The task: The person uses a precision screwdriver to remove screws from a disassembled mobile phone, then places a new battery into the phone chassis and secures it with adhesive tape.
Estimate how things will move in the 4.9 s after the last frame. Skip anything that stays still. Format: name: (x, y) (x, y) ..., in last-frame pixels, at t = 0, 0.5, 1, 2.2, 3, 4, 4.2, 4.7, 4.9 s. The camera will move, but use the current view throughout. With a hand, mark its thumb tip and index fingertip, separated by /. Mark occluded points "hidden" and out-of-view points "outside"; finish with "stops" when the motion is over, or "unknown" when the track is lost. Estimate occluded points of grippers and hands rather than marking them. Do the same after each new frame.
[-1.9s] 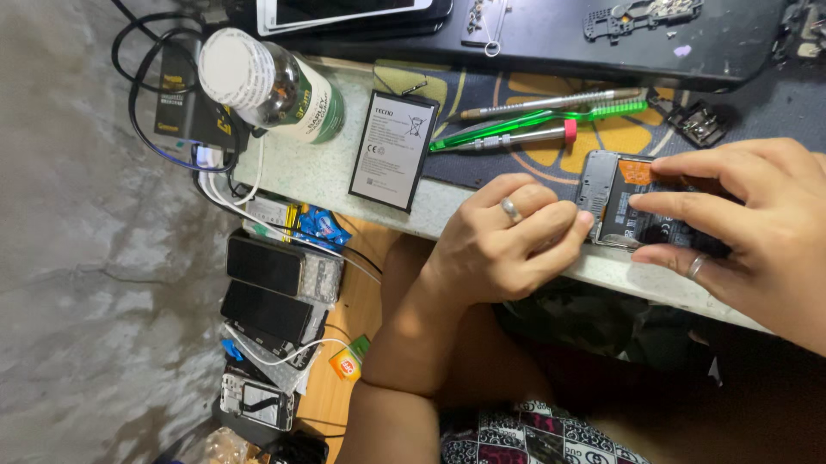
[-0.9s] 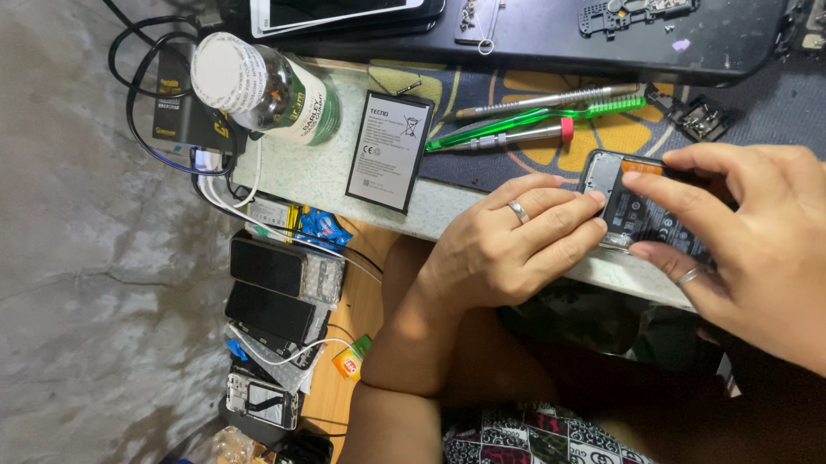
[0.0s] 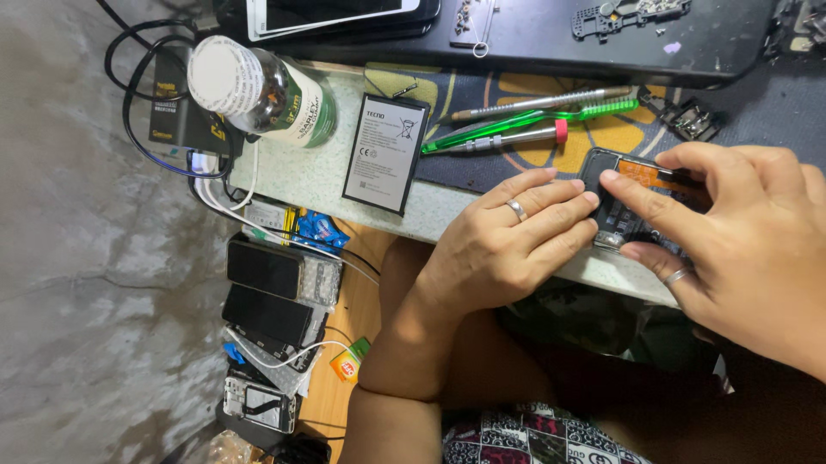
opened smartphone with orange battery tab: (685, 217) (689, 220) (687, 220) (704, 221) (714, 220) stops
left hand: (568, 244)/(590, 217) (576, 242)/(593, 220) (593, 263)/(583, 228) (624, 254)/(585, 266) (629, 254)/(593, 265) (631, 242)/(592, 252) (626, 237)/(581, 249) (627, 235)/(586, 242) (626, 234)/(587, 241)

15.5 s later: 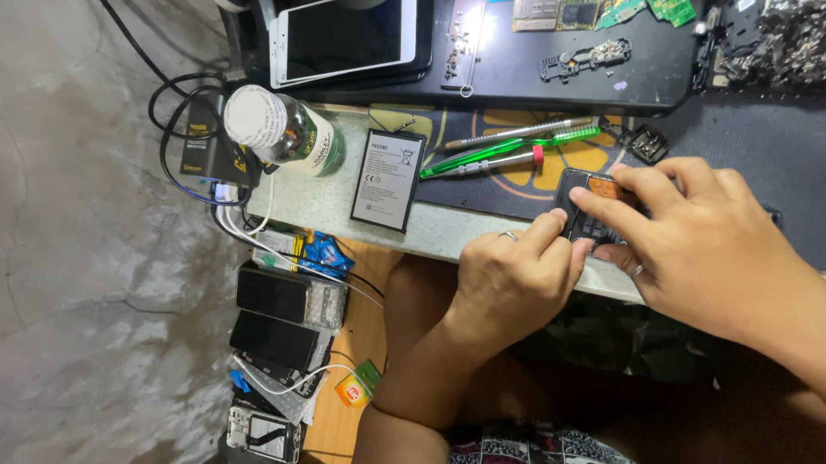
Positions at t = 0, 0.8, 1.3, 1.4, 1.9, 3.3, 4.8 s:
left hand: (587, 246)/(558, 256) (587, 244)/(562, 251) (588, 243)/(559, 257) (588, 244)/(561, 258) (591, 243)/(563, 255) (589, 253)/(580, 233) (589, 247)/(576, 240)

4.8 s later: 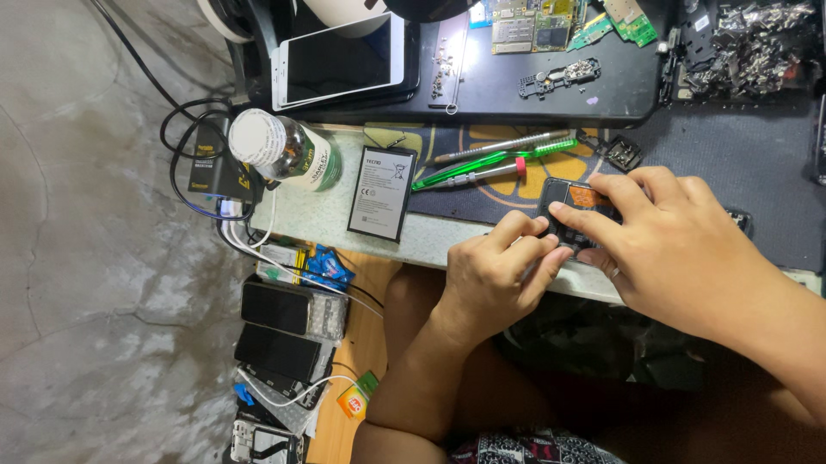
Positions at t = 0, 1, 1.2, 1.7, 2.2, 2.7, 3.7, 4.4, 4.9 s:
precision screwdriver with red cap: (479, 173) (479, 173) (479, 173) (479, 173) (479, 173) (483, 175) (493, 159) (463, 180) (477, 169)
left hand: (567, 251)/(555, 245) (568, 252)/(554, 244) (568, 252)/(554, 244) (568, 256)/(556, 242) (559, 262)/(546, 248) (495, 189)/(489, 177) (482, 165)/(474, 144) (503, 187)/(451, 151) (505, 188)/(500, 163)
right hand: (585, 258)/(566, 207) (586, 258)/(567, 204) (586, 258)/(566, 204) (584, 259)/(566, 205) (589, 259)/(566, 205) (666, 200)/(642, 168) (599, 220)/(592, 172) (635, 222)/(653, 216) (748, 280)/(758, 256)

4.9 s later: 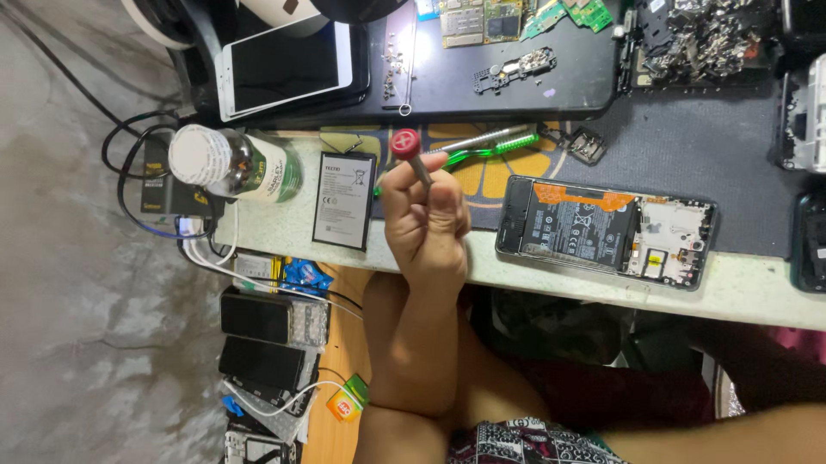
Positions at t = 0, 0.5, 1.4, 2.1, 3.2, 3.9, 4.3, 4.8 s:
precision screwdriver with red cap: (421, 171) (521, 200) (515, 200) (516, 204) (472, 184) (489, 187) (482, 172) (485, 175)
small black phone speaker module: (581, 144) (581, 144) (581, 144) (581, 144) (581, 144) (574, 153) (574, 163) (592, 163)
left hand: (447, 190)/(441, 165) (532, 207)/(523, 178) (527, 210)/(515, 188) (526, 209)/(515, 194) (484, 185)/(477, 174) (495, 189)/(491, 176) (486, 179)/(481, 153) (489, 181)/(485, 170)
right hand: (700, 260)/(709, 235) (681, 296)/(679, 237) (663, 269)/(633, 223) (630, 240)/(637, 221) (590, 269)/(601, 202) (571, 170)/(566, 146) (596, 173)/(589, 155) (613, 151)/(606, 141)

